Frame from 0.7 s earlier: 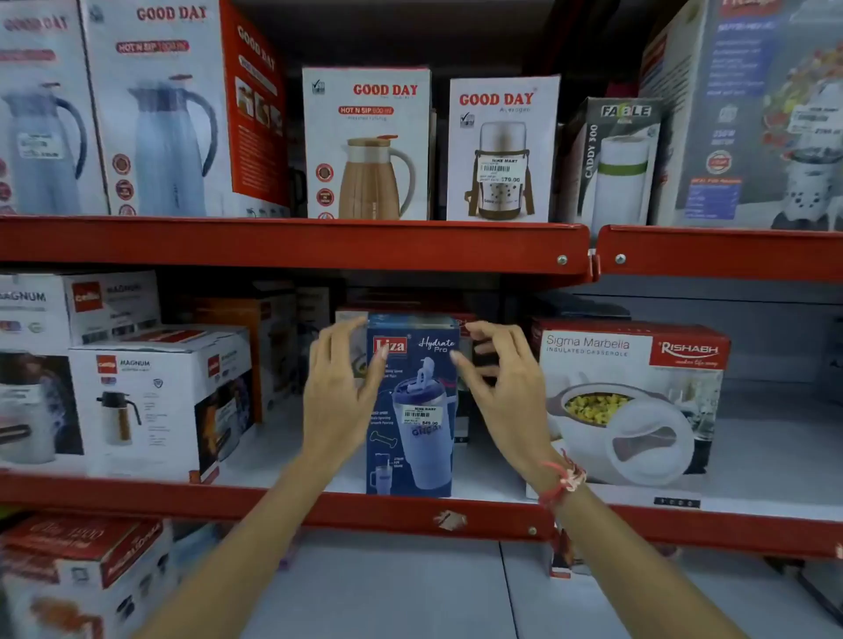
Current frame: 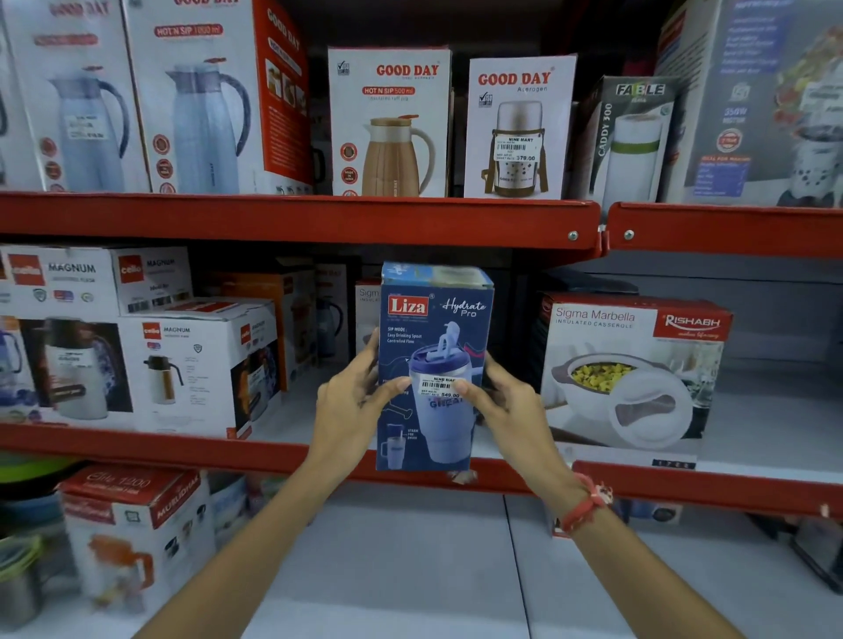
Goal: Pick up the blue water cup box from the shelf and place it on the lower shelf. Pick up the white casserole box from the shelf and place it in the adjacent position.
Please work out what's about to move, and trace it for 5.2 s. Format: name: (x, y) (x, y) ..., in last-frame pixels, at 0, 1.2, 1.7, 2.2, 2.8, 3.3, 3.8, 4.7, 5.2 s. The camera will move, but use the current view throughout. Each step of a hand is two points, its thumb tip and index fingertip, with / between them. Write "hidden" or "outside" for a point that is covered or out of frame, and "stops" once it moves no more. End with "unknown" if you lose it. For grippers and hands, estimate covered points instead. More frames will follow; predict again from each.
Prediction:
blue Liza water cup box: (431, 370) (475, 617) (474, 600) stops
white Rishabh casserole box: (630, 382) (630, 382) (630, 382) (630, 382) (574, 369) (533, 397) (522, 436) (423, 368) (415, 373)
left hand: (406, 382)/(384, 330) outside/(429, 614) outside/(420, 595) (574, 410)/(525, 368) (510, 400)/(502, 368) (417, 453)/(409, 384) (380, 503)/(370, 409) (368, 389)/(357, 360) (358, 399)/(349, 368)
right hand: (454, 384)/(464, 346) outside/(510, 611) (547, 611)/(531, 571) (646, 409)/(721, 392) (635, 405)/(661, 374) (648, 461)/(667, 392) (644, 518)/(692, 442) (485, 402)/(501, 371) (475, 411)/(494, 380)

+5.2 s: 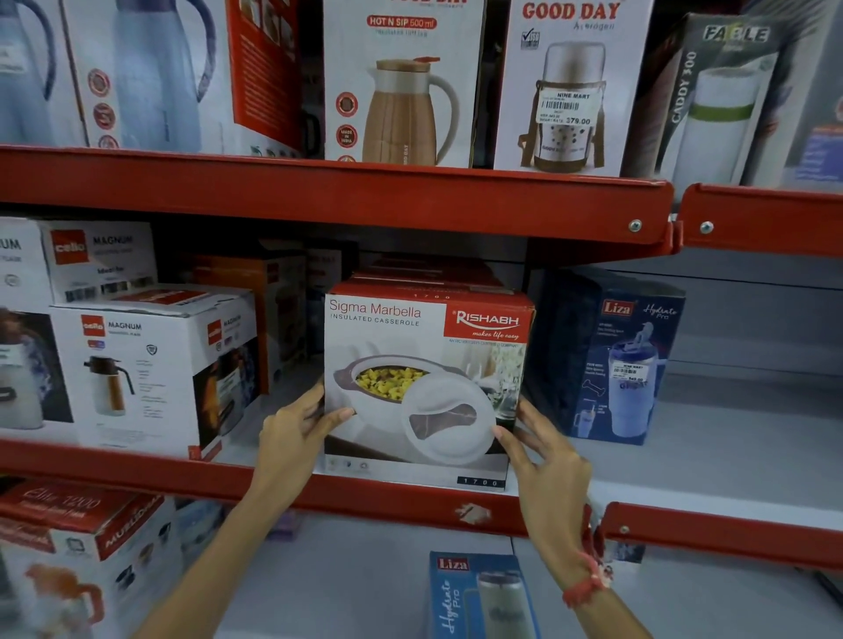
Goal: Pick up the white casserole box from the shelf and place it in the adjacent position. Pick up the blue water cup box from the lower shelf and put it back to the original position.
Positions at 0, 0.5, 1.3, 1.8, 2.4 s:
blue Liza water cup box: (481, 606) (481, 606) outside outside (660, 525)
left hand: (350, 413)/(340, 374) (351, 482)/(343, 436) outside outside/(460, 582) (617, 560)/(632, 449)
right hand: (493, 434)/(515, 396) (519, 510)/(527, 471) outside outside/(578, 602) outside/(836, 505)

